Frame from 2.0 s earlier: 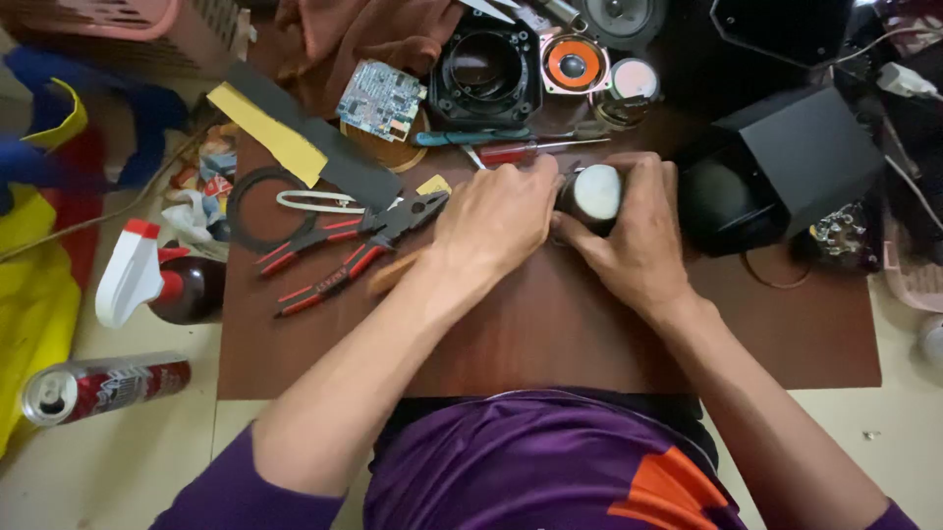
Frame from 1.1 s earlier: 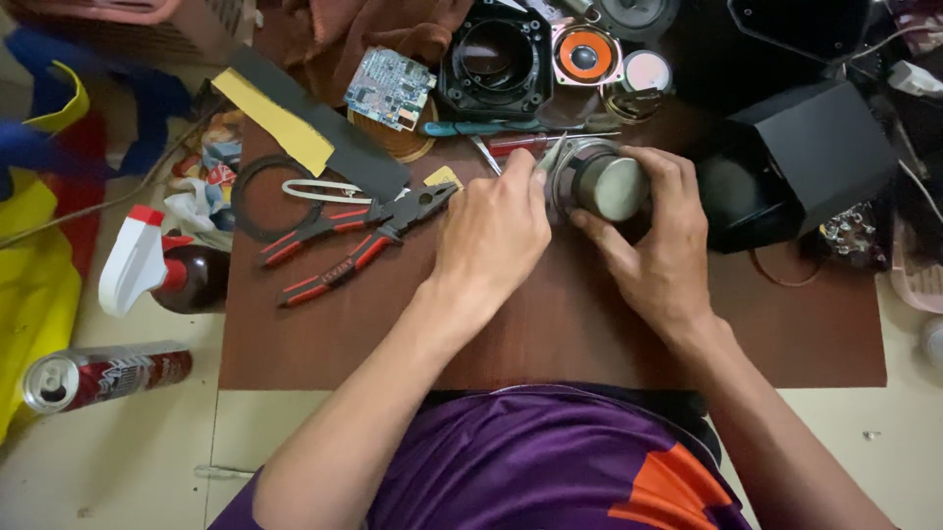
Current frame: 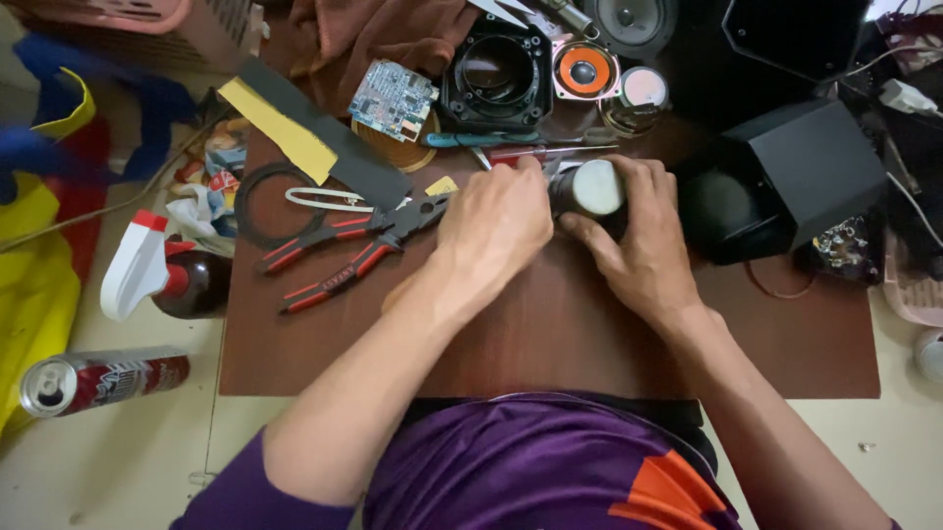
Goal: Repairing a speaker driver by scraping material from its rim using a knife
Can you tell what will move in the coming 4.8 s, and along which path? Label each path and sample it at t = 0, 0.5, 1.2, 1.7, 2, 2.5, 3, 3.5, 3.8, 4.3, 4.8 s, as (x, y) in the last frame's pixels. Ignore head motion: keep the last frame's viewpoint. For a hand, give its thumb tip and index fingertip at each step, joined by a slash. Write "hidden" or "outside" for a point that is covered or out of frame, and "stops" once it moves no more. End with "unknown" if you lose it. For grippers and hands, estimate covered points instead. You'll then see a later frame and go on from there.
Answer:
knife with wooden handle: (551, 171) (555, 171) (553, 169) (553, 173) (552, 170) (558, 172) (544, 154) (557, 152) (560, 155) (563, 166) (559, 165)
left hand: (532, 188)/(522, 188) (537, 189)/(530, 187) (530, 187)/(525, 183) (545, 190)/(530, 192) (534, 188)/(525, 187) (541, 184)/(541, 189) (540, 166)/(527, 183) (551, 169)/(533, 181) (552, 175)/(534, 184) (555, 183)/(542, 185) (537, 185)/(537, 183)
right hand: (560, 220)/(603, 161) (563, 221)/(603, 160) (563, 222)/(604, 163) (560, 219)/(604, 163) (558, 219)/(607, 163) (559, 219)/(609, 164) (573, 215)/(634, 159) (567, 219)/(626, 158) (564, 217)/(621, 157) (565, 217)/(615, 162) (566, 217)/(611, 162)

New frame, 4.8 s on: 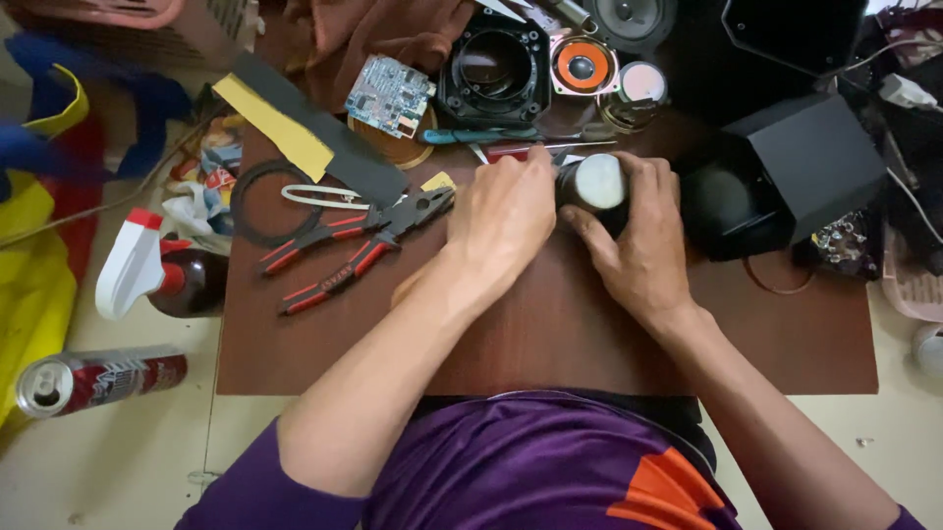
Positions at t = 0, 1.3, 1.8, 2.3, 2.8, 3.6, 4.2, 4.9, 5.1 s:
knife with wooden handle: (557, 160) (556, 165) (556, 163) (556, 167) (556, 177) (556, 176) (553, 177) (557, 182) (553, 175)
left hand: (535, 182)/(535, 179) (533, 186)/(532, 181) (532, 185)/(529, 181) (531, 188)/(528, 185) (527, 205)/(526, 200) stops
right hand: (564, 213)/(610, 158) (560, 217)/(606, 161) (561, 216)/(609, 160) (560, 218)/(606, 162) (563, 233)/(605, 175) stops

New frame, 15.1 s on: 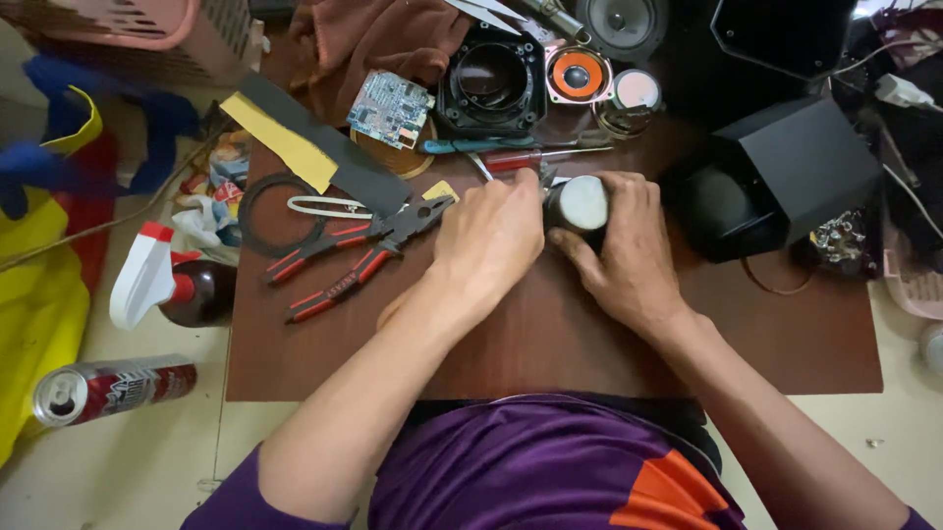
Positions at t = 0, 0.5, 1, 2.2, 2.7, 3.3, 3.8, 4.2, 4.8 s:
speaker driver with silver magnet: (579, 208) (580, 209) (579, 210) (579, 209) (579, 209) (579, 207) (579, 208) (578, 210) (598, 196)
right hand: (552, 239)/(593, 183) (555, 239)/(593, 184) (555, 241)/(593, 186) (554, 239)/(593, 184) (553, 238)/(594, 182) (553, 237)/(594, 184) (554, 239)/(594, 185) (554, 239)/(594, 183) (575, 227)/(628, 171)

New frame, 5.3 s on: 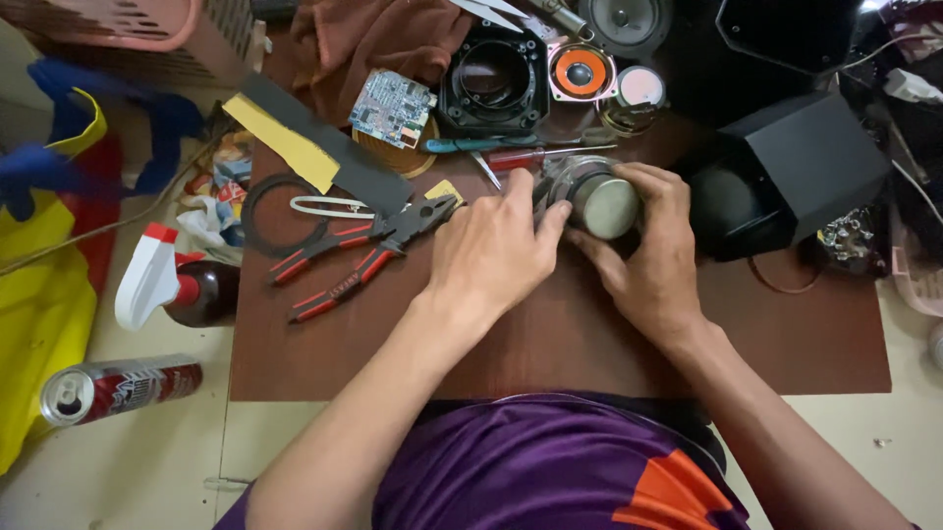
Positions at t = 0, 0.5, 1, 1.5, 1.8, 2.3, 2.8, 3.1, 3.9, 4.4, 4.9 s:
knife with wooden handle: (541, 191) (544, 177) (559, 180) (558, 180) (556, 184) (559, 179) (556, 181) (558, 180) (518, 192) (543, 203) (547, 197)
left hand: (560, 209)/(525, 206) (530, 193)/(521, 200) (545, 197)/(527, 199) (534, 195)/(525, 197) (540, 192)/(527, 203) (538, 199)/(526, 203) (534, 199)/(526, 204) (537, 197)/(526, 203) (505, 218)/(521, 187) (539, 224)/(549, 219) (534, 214)/(533, 215)
right hand: (567, 238)/(619, 173) (560, 241)/(601, 171) (557, 231)/(595, 173) (557, 235)/(593, 175) (558, 235)/(595, 174) (557, 234)/(595, 176) (556, 235)/(593, 175) (557, 232)/(595, 176) (584, 235)/(618, 174) (593, 234)/(617, 175) (586, 241)/(612, 180)

